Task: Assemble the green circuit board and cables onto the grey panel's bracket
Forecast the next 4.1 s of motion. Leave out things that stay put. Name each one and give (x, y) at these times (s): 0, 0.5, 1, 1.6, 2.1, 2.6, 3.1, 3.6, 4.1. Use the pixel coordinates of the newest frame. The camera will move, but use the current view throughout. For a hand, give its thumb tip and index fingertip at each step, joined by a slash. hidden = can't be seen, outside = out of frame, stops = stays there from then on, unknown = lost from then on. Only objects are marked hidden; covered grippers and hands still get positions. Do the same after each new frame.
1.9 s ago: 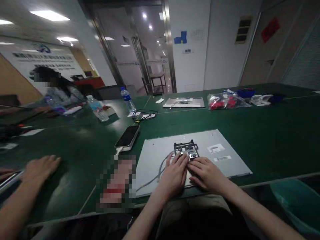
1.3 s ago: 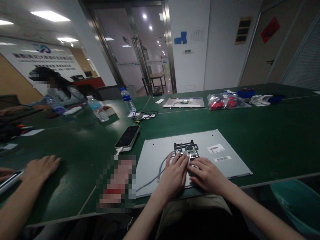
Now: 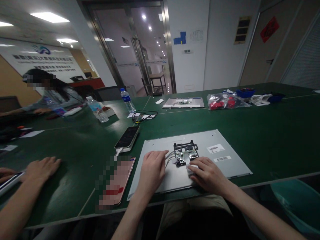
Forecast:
grey wire cable with connectors: (167, 159) (169, 156) (169, 156) (169, 156) (169, 156) (170, 156) (170, 156) (171, 154) (164, 164)
left hand: (164, 159)/(170, 154) (168, 166)/(175, 160) (168, 167)/(175, 161) (169, 168)/(178, 161) (169, 169)/(178, 159) (169, 169)/(179, 160) (171, 168)/(178, 160) (171, 166)/(178, 158) (163, 185)/(167, 172)
right hand: (193, 176)/(188, 168) (193, 177)/(188, 169) (193, 177)/(188, 170) (193, 177)/(188, 170) (193, 177)/(188, 170) (193, 178)/(188, 171) (193, 178)/(188, 171) (192, 178)/(188, 171) (211, 173)/(206, 160)

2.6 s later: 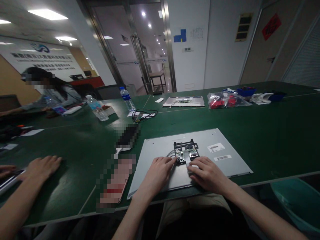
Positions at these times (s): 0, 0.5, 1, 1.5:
grey wire cable with connectors: (170, 155) (169, 155) (171, 153) (163, 163)
left hand: (169, 167)/(178, 158) (171, 167)/(178, 159) (171, 165)/(177, 157) (163, 183)/(167, 171)
right hand: (193, 177)/(187, 169) (193, 176)/(188, 170) (192, 176)/(188, 170) (211, 171)/(206, 159)

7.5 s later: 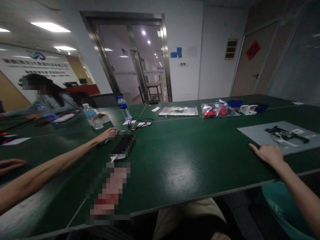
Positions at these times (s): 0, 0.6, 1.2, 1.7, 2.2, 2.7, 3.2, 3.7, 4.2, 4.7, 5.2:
grey panel with bracket and circuit board: (282, 137) (206, 163) (197, 165) (186, 164) stops
flat white ribbon cable: (286, 143) (286, 143) (286, 143) (286, 143) (286, 143) (174, 176) (178, 177) (182, 173) (182, 176) stops
left hand: (179, 190)/(182, 183) (121, 125)/(133, 126) (223, 233)/(218, 228) (163, 169)/(162, 161) (165, 172)/(162, 164) (172, 173)/(171, 162) (172, 174)/(172, 165) (171, 174)/(172, 172) stops
right hand: (250, 146)/(263, 154) (199, 211)/(188, 188) (232, 173)/(232, 162) (217, 168)/(218, 156) (214, 164)/(215, 160) (197, 178)/(192, 174) (196, 178)/(191, 176) (196, 178)/(191, 175) (195, 181)/(188, 177) (191, 191)/(185, 181) (190, 186)/(188, 189)

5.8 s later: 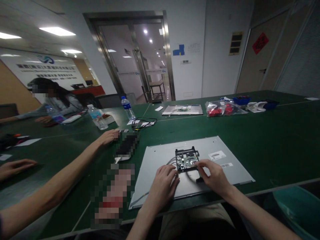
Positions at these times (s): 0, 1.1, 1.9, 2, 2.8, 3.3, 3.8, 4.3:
flat white ribbon cable: (190, 173) (188, 165) (188, 165) stops
left hand: (177, 179)/(180, 176) (184, 182)/(190, 174) (188, 185)/(193, 181) (188, 185)/(192, 182) (188, 187)/(193, 183) (192, 195)/(194, 183) stops
right hand: (200, 168)/(196, 166) (191, 178)/(191, 180) (191, 176)/(186, 169) (190, 177)/(185, 167) stops

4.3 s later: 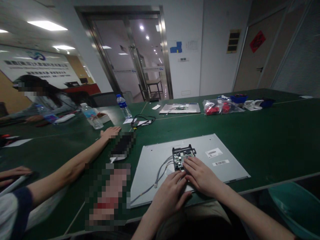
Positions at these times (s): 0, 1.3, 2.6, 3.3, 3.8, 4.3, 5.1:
left hand: (189, 194)/(191, 181) (190, 194)/(191, 186) (189, 195)/(191, 184) (190, 194)/(191, 184) (190, 194)/(192, 185) (189, 194)/(192, 183) (181, 184)/(185, 177)

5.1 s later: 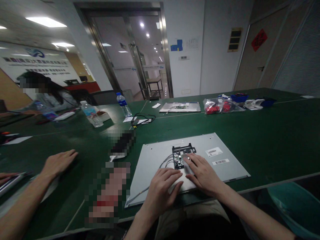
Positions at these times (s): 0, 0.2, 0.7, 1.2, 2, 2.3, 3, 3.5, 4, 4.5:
grey wire cable with connectors: (163, 163) (163, 163) (166, 163) (167, 161) (171, 158) (172, 158) (171, 157) (171, 157) (171, 157) (170, 159)
left hand: (181, 183)/(185, 176) (168, 172)/(170, 167) (171, 173)/(172, 170) (163, 170)/(166, 167) (169, 165)/(173, 158) (170, 167)/(174, 160) (171, 169)/(173, 164) (172, 166)/(172, 168) (170, 167)/(172, 164) (170, 166)/(171, 165)

